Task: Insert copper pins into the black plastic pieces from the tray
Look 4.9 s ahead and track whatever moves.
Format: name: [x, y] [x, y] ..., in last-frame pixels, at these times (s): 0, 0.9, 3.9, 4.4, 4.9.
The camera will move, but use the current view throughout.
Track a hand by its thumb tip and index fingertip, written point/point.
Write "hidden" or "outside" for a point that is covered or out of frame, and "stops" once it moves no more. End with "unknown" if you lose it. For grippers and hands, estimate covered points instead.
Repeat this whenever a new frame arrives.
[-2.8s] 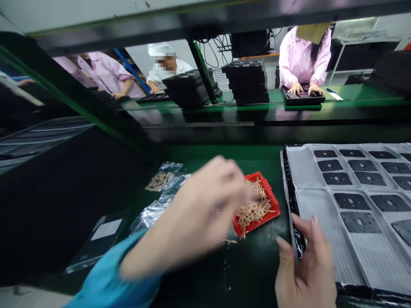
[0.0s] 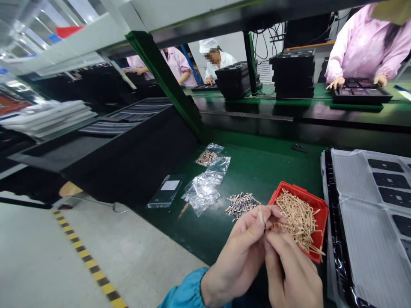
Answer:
black plastic plate: outside outside [325, 229] [321, 225] [319, 217]
thin copper pin strip: [265, 228] [267, 231] [350, 240] [341, 233] hidden
left hand: [266, 214]/[275, 219] [258, 211]/[265, 222] [336, 226]/[350, 233] [334, 213]/[324, 226] [321, 204]/[321, 218]
right hand: [269, 247]/[263, 233] [281, 247]/[269, 241] unknown

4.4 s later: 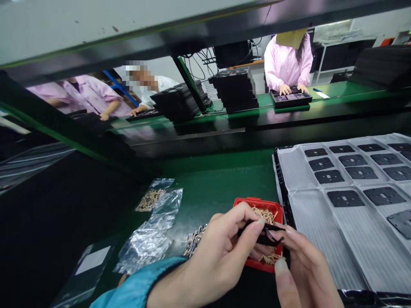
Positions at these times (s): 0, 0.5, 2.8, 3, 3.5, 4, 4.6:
black plastic plate: [263, 234] [263, 226] hidden [221, 165] [206, 172] stops
left hand: [265, 220]/[264, 235] [255, 215]/[258, 229] [246, 198]/[250, 211] [244, 150]/[241, 148] [221, 232]/[220, 227] [194, 252]/[198, 258] [187, 269]/[203, 260]

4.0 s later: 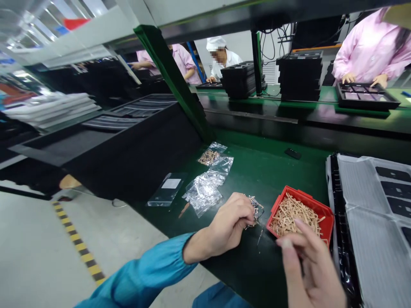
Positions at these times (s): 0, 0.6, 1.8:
thin copper pin strip: hidden [261, 231] [270, 235]
left hand: [254, 216]/[254, 223] [251, 228]/[264, 228] [253, 226]/[267, 240]
right hand: [281, 237]/[289, 219] [266, 233]/[269, 213] [285, 241]/[296, 217]

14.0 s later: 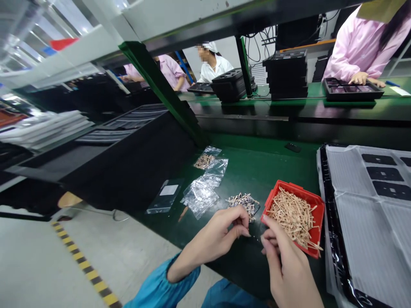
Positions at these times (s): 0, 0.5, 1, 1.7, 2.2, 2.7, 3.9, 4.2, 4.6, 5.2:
black plastic plate: [392, 190] [392, 190] [392, 190] [392, 190] [392, 190] [392, 190] outside outside [306, 201] [294, 209]
thin copper pin strip: [254, 236] [252, 231] [255, 236] [258, 239] [259, 244] [223, 200] outside outside [336, 220] [304, 214]
left hand: [244, 226]/[245, 232] [246, 226]/[245, 232] [249, 226]/[251, 231] [252, 237]/[265, 239] [258, 241]/[267, 243] [215, 192]/[218, 193] outside outside [321, 207]/[325, 197] [298, 211]/[308, 218]
right hand: [268, 239]/[260, 220] [265, 244]/[252, 226] [265, 246]/[255, 227] [264, 242]/[258, 222] [261, 245]/[257, 221] [302, 251]/[306, 220] outside outside [371, 266]/[348, 224] [340, 252]/[321, 219]

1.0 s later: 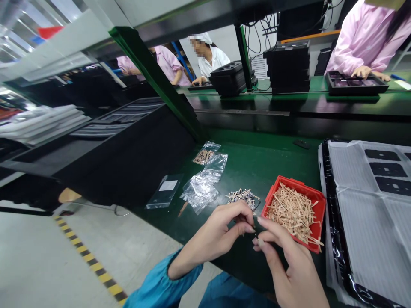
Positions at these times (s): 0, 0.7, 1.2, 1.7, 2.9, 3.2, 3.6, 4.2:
black plastic plate: [393, 186] [393, 186] [393, 186] [393, 186] outside outside [308, 197] [296, 205]
thin copper pin strip: [256, 232] [259, 234] [260, 240] [223, 196] outside outside [339, 216] [306, 210]
left hand: [250, 221]/[252, 227] [252, 233]/[266, 235] [259, 237]/[268, 239] [215, 187]/[218, 189] outside outside [325, 203]/[328, 193] [300, 207]/[311, 215]
right hand: [266, 242]/[256, 223] [265, 238]/[258, 217] [262, 241]/[257, 217] [303, 247]/[309, 216] outside outside [375, 263]/[352, 221] [343, 249]/[323, 216]

